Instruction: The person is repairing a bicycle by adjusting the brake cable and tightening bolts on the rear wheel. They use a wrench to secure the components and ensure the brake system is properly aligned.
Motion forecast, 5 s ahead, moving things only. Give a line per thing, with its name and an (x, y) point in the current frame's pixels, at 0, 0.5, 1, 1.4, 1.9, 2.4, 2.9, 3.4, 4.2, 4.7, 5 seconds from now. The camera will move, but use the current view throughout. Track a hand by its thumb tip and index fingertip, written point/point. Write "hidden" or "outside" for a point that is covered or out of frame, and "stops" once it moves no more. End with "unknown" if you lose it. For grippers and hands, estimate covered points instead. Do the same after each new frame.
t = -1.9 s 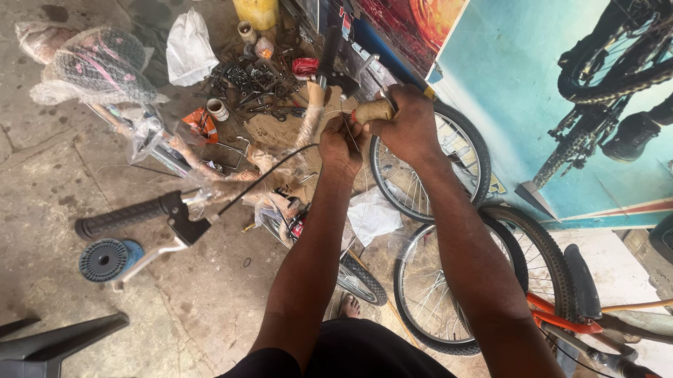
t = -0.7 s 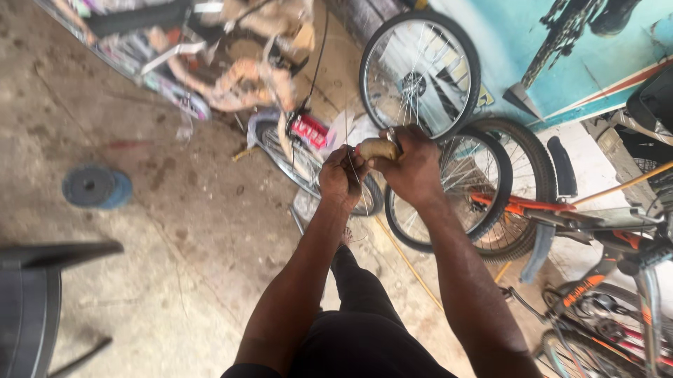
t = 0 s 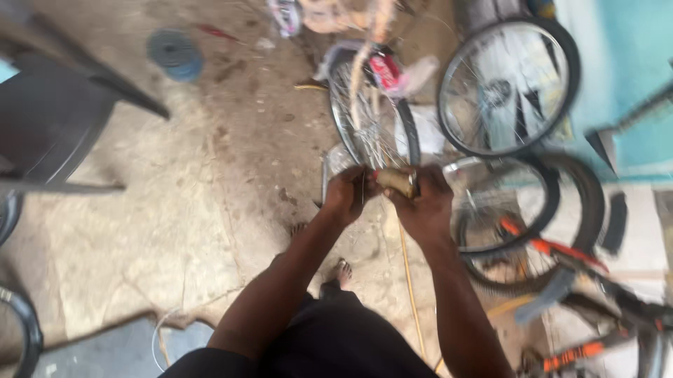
small oil bottle with red cap: (393, 181) (353, 270) (279, 318) (223, 363) outside outside (422, 292) outside hidden hidden hidden
small silver wrench: (411, 181) (371, 268) (294, 317) (240, 362) outside outside (432, 309) outside (423, 211) (439, 239) (449, 255)
thin silver inner brake cable: (364, 189) (325, 261) (266, 308) (217, 354) outside outside (276, 351) (412, 272) (348, 193) (391, 220) (411, 232)
left hand: (361, 165)/(369, 169) (318, 242)/(326, 243) (259, 289)/(266, 288) (210, 333)/(217, 333) outside outside (271, 337)/(271, 338) (404, 269)/(404, 268) (417, 206)/(415, 204) (347, 127)/(349, 128) (373, 92)/(370, 87)
right hand: (387, 189)/(403, 170) (349, 280)/(358, 260) (283, 328)/(280, 307) (231, 371)/(219, 354) outside outside (414, 299)/(417, 288) outside (421, 217)/(430, 211) (457, 206)/(456, 204) (467, 254)/(467, 261)

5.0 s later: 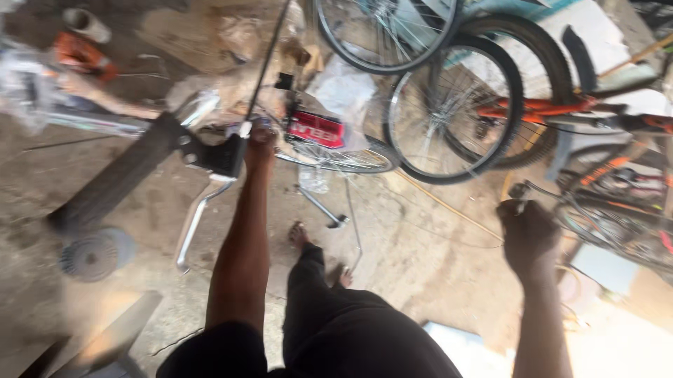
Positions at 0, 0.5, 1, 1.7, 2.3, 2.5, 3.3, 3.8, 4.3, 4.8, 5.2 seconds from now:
small silver wrench: (496, 238) (523, 239) (542, 287) outside outside outside outside outside outside (567, 377) (545, 363)
thin silver inner brake cable: (442, 233) (460, 269) (536, 235) (563, 371) (568, 369) (567, 367) (567, 360) (576, 366) (574, 364) (553, 344) (536, 334)
black brake cable housing: hidden (284, 155) (365, 203) (461, 273) (469, 270) (468, 269) (468, 269) (466, 266) (455, 253) (461, 260) (455, 258)
left hand: (278, 130)/(270, 127) (281, 134)/(277, 135) (400, 221)/(402, 223) (521, 303)/(526, 307) (521, 303)/(525, 307) (520, 302)/(525, 305) (520, 300)/(525, 305) (519, 300)/(522, 299) (514, 292)/(517, 289) stops
right hand: (501, 212)/(507, 218) (506, 235)/(509, 237) (523, 279)/(528, 269) outside outside outside outside/(572, 375) outside outside (575, 375)/(574, 365) (557, 359)/(553, 352)

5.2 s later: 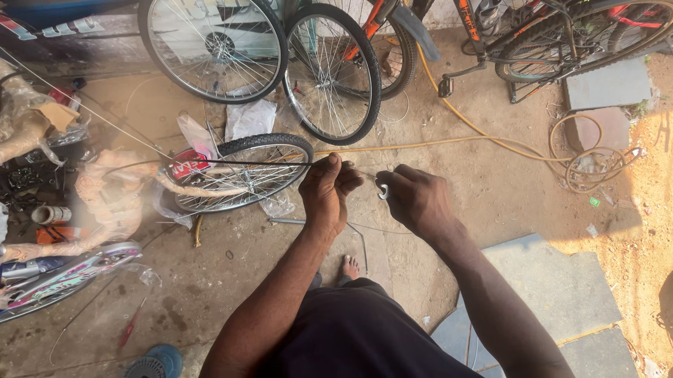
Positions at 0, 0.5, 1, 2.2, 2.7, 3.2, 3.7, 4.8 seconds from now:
small silver wrench: (383, 191) (393, 191) (386, 191) (375, 197) (358, 193) (355, 203) (356, 190) (325, 194)
thin silver inner brake cable: (368, 175) (374, 170) (371, 171) (362, 186) (368, 224) (350, 201) (339, 209) (307, 194)
black brake cable housing: (258, 163) (258, 153) (257, 154) (257, 174) (244, 178) (221, 202) (199, 207) (150, 216)
left hand: (334, 158)/(340, 159) (326, 153)/(340, 160) (331, 155)/(341, 159) (341, 171)/(342, 181) (342, 203)/(331, 192) (345, 209)/(341, 203) (319, 222)/(317, 211) (300, 208)/(294, 203)
right hand: (390, 182)/(379, 178) (399, 184)/(386, 176) (392, 183)/(383, 177) (381, 196)/(373, 188) (360, 194)/(352, 187) (368, 197)/(367, 203) (353, 192)/(345, 182) (329, 195)/(321, 190)

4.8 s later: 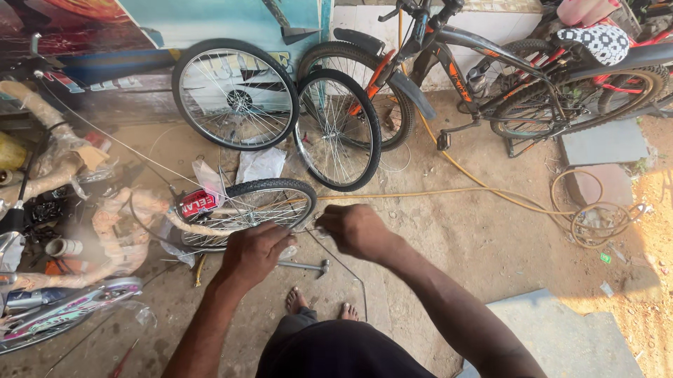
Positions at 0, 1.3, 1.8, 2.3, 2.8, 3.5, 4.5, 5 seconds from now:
small silver wrench: (321, 230) hidden hidden hidden hidden (209, 114) (216, 131) (190, 122)
thin silver inner brake cable: (304, 230) (226, 175) (221, 142) (207, 120) (200, 134) (189, 134) (210, 137) (174, 147)
black brake cable housing: (163, 242) (54, 233) (52, 223) (117, 196) (132, 212) (117, 250) (211, 243) (211, 252)
left hand: (297, 242)/(292, 238) (222, 184)/(218, 181) (209, 158)/(204, 155) (195, 148)/(191, 143) (197, 151)/(192, 145) (187, 147)/(181, 147) (215, 143)/(216, 147) (175, 168)/(176, 175)
right hand: (324, 231)/(317, 227) (246, 168)/(247, 171) (242, 127)/(236, 125) (234, 106)/(217, 109) (211, 121)/(195, 113) (212, 119)/(198, 117) (212, 110)/(207, 124) (199, 125)/(184, 134)

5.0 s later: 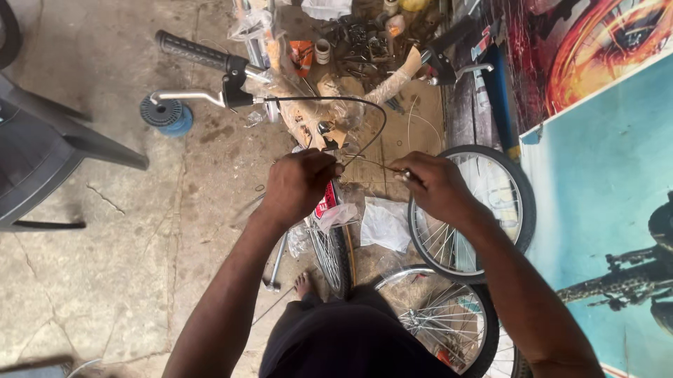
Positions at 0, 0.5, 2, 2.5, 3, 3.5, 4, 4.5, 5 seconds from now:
small silver wrench: (406, 175) (385, 189) (390, 165) (377, 151) (375, 145) (393, 137) (387, 130) (383, 129) (414, 123)
thin silver inner brake cable: (371, 162) (367, 181) (370, 157) (366, 150) (366, 139) (375, 140) (376, 143) (383, 131) (391, 120)
black brake cable housing: (237, 220) (242, 237) (251, 229) (243, 229) (248, 239) (237, 236) (234, 233) (228, 229) (239, 232)
child's bicycle in protective wrapping: (310, 116) (310, 116) (310, 116) (310, 116) (310, 116) (310, 126) (307, 127) (305, 127) (307, 138)
left hand: (341, 170)/(336, 168) (356, 189)/(354, 184) (367, 167)/(365, 160) (359, 156)/(359, 155) (366, 150)/(365, 150) (364, 143)/(360, 150) (364, 142)/(358, 145) (365, 136)/(362, 142) (379, 137)/(375, 141)
right hand: (403, 184)/(390, 169) (391, 192)/(380, 175) (397, 150)/(379, 150) (382, 141)/(375, 140) (386, 137)/(375, 134) (395, 139)/(388, 130) (399, 128)/(388, 120) (392, 120)/(385, 118) (416, 127)/(402, 117)

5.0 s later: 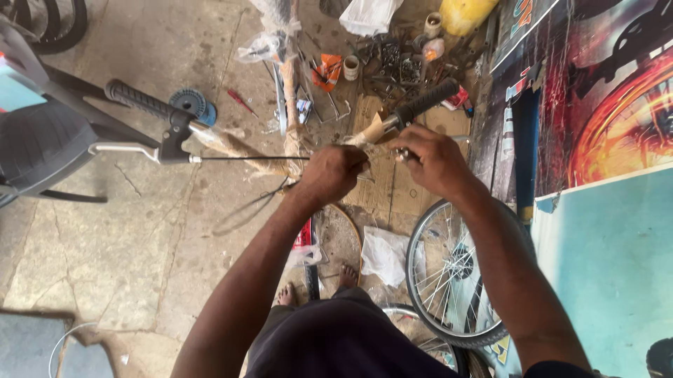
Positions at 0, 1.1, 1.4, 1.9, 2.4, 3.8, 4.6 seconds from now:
small silver wrench: (403, 154) (417, 142) (416, 144) (440, 211) (314, 226) (293, 88) outside
black brake cable housing: (216, 231) (230, 241) (227, 243) (358, 176) (383, 165) stops
child's bicycle in protective wrapping: (297, 152) (295, 152) (293, 159) (334, 129) stops
left hand: (366, 162)/(362, 166) (368, 158)/(371, 162) (367, 162)/(373, 160) (323, 178)/(326, 166) (237, 224)/(239, 211) (242, 79)/(254, 69) (251, 10)/outside
right hand: (406, 158)/(391, 146) (422, 146)/(415, 129) (419, 153)/(412, 127) (429, 194)/(427, 185) (299, 217)/(298, 203) (286, 75)/(291, 71) outside

